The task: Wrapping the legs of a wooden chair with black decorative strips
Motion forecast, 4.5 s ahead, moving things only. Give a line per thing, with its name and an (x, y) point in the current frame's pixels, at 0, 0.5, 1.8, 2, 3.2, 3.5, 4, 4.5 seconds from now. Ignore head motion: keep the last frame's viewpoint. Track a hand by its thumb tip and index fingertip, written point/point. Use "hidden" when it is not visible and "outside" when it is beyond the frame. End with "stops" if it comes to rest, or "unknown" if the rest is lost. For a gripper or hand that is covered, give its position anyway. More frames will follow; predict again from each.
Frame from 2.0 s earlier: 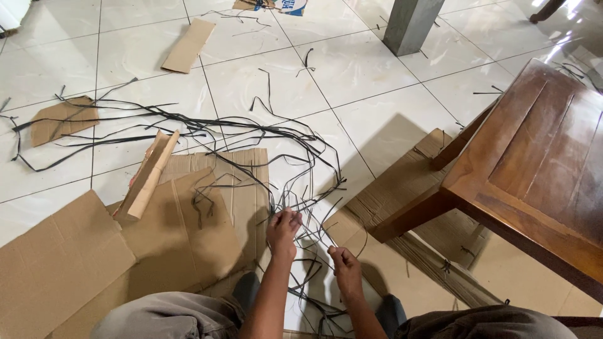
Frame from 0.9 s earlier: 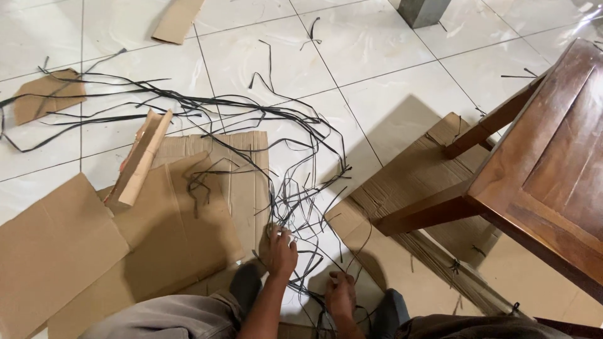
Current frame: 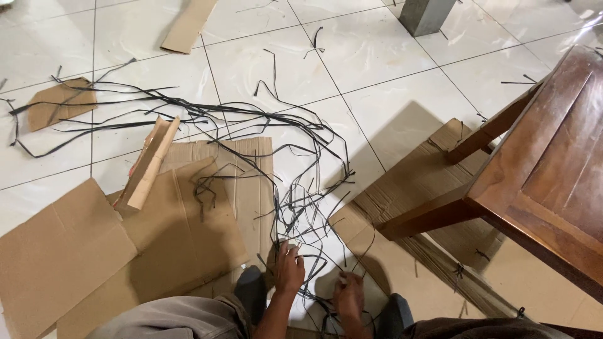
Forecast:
short black strip: hidden hidden (310, 227) (332, 258) (409, 279) (416, 271) (415, 252) (415, 247)
left hand: (300, 257)/(297, 249) (300, 264)/(300, 256) (311, 229)/(310, 231) (326, 243)/(326, 242) (426, 265)/(424, 263) (426, 246)/(437, 241) (421, 234)/(420, 227) (417, 226)/(410, 224)
right hand: (340, 285)/(340, 275) (340, 272)/(337, 252) (328, 277)/(328, 276) (342, 261)/(339, 260) (403, 290)/(395, 294) (414, 288)/(405, 292) (419, 250)/(413, 247) (413, 244)/(413, 243)

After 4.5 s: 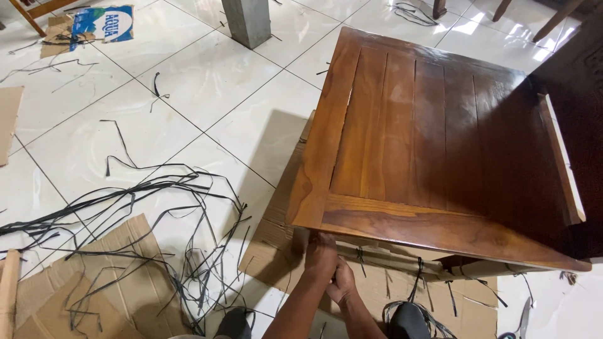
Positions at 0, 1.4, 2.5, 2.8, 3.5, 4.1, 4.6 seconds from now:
left hand: (329, 237)/(324, 237) (324, 252)/(324, 239) (334, 252)/(331, 234) (331, 251)/(334, 238) (332, 249)/(333, 241) (328, 253)/(330, 251) (327, 264)/(328, 266)
right hand: (331, 258)/(330, 259) (331, 263)/(327, 262) (345, 259)/(338, 270) (338, 263)/(333, 262) (332, 258)/(326, 259) (332, 261)/(329, 269) (328, 277)/(328, 285)

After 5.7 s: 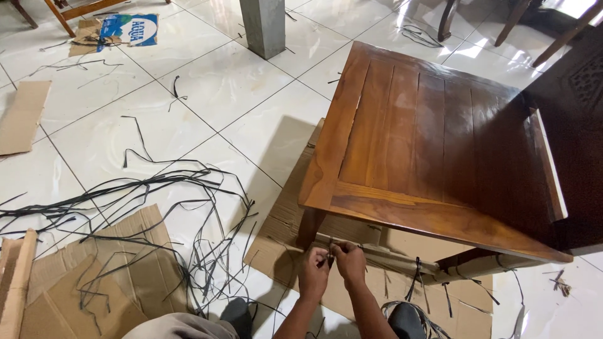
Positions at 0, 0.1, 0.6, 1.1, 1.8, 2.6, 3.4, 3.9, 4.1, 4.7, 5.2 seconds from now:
left hand: (329, 260)/(327, 255) (331, 262)/(325, 255) (327, 251)/(325, 252) (333, 242)/(332, 238) (324, 247)/(330, 239) (324, 244)/(325, 237) (325, 245)/(326, 237) (325, 244)/(325, 234) (322, 244)/(323, 229) (321, 242)/(319, 228) (322, 245)/(321, 234)

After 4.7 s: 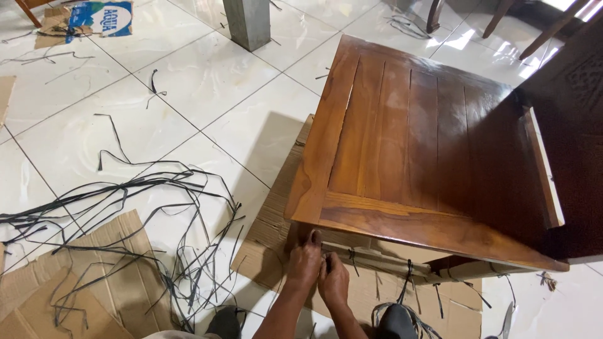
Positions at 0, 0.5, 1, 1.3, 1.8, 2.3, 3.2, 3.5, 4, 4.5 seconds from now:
left hand: (315, 250)/(313, 236) (316, 253)/(315, 241) (317, 251)/(315, 235) (317, 250)/(316, 245) (320, 254)/(319, 250) (317, 255)/(321, 238) stops
right hand: (323, 262)/(324, 260) (324, 260)/(318, 258) (324, 263)/(323, 263) (329, 258)/(324, 252) (328, 254)/(325, 251) (327, 252)/(327, 246) (328, 251)/(333, 246) (328, 253)/(328, 246) stops

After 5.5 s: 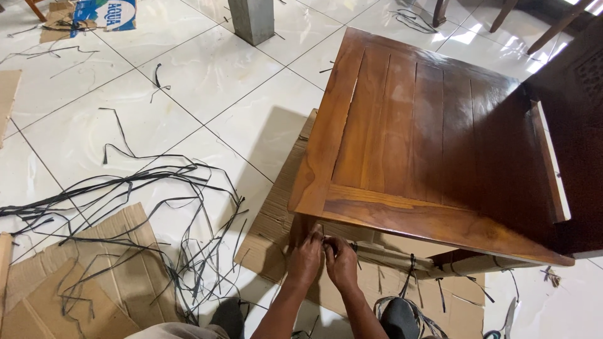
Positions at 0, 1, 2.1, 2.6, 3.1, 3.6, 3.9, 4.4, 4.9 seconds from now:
wooden chair: (443, 146) (443, 146) (443, 146) (443, 146) (443, 146) (443, 146) (443, 146) (443, 146) (457, 146)
short black strip: (325, 239) (325, 240) (327, 248) (326, 248) (326, 251) (336, 254) stops
left hand: (319, 244)/(318, 232) (317, 246)/(319, 240) (320, 248)/(315, 234) (320, 248)/(313, 232) (317, 256)/(314, 234) (316, 255)/(318, 235) (313, 263)/(317, 246) (289, 242)/(288, 232) (291, 203)/(305, 209)
right hand: (328, 247)/(326, 243) (327, 248)/(325, 243) (328, 253)/(330, 251) (327, 256)/(328, 256) (325, 263)/(328, 269) (327, 287)/(326, 289) (328, 288)/(329, 293) (345, 261)/(339, 264) (453, 248)/(468, 245)

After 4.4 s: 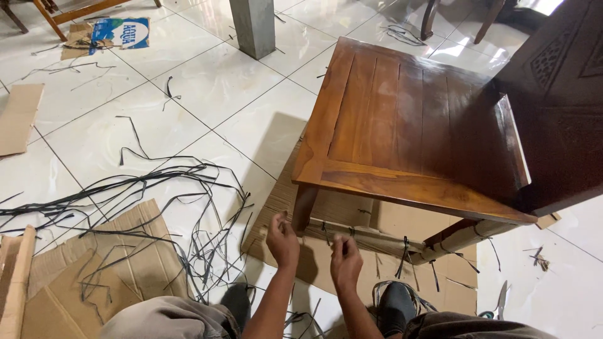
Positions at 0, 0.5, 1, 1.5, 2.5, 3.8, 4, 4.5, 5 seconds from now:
wooden chair: (426, 132) (433, 133) (428, 134) (438, 125) (460, 130) (449, 142) stops
left hand: (286, 224)/(285, 216) (286, 181)/(299, 187) (281, 175)/(290, 159) (308, 166)/(311, 158) (390, 190)/(383, 183) (307, 265)/(308, 266) (290, 275)/(291, 278) (266, 285)/(267, 286) (235, 302)/(238, 304)
right hand: (337, 239)/(332, 243) (423, 209)/(440, 213) (403, 192)/(433, 194) (418, 172)/(444, 183) (507, 163)/(497, 176) (336, 287)/(341, 298) (318, 287)/(321, 299) (267, 296)/(269, 302) (239, 316)/(239, 310)

